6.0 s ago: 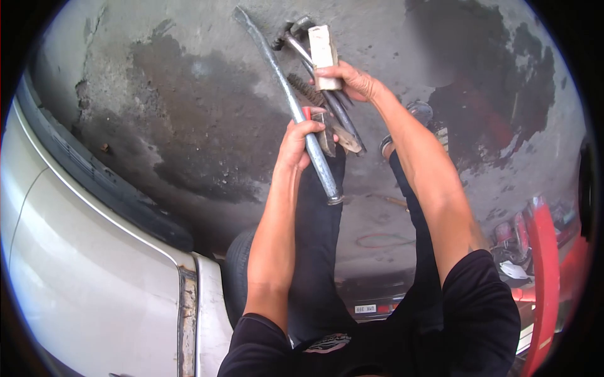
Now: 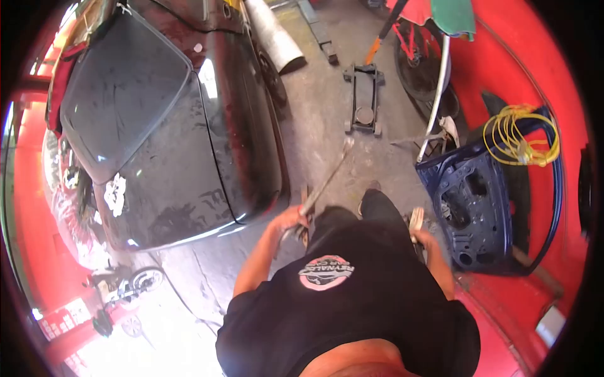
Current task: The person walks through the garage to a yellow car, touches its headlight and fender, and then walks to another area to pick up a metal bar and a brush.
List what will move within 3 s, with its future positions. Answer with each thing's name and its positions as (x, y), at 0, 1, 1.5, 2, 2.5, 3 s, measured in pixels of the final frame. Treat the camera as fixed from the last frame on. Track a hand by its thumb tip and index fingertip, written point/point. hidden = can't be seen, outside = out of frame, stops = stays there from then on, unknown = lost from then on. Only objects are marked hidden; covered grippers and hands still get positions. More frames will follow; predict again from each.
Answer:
long metal pry bar with wire brush bunch: (318, 190) outside outside outside outside outside
hammers and white block bunch: (416, 226) (338, 19) outside outside outside outside
left hand: (308, 224)/(311, 214) outside outside outside outside outside
right hand: (409, 230)/(410, 230) (333, 22)/(338, 26) outside outside outside outside

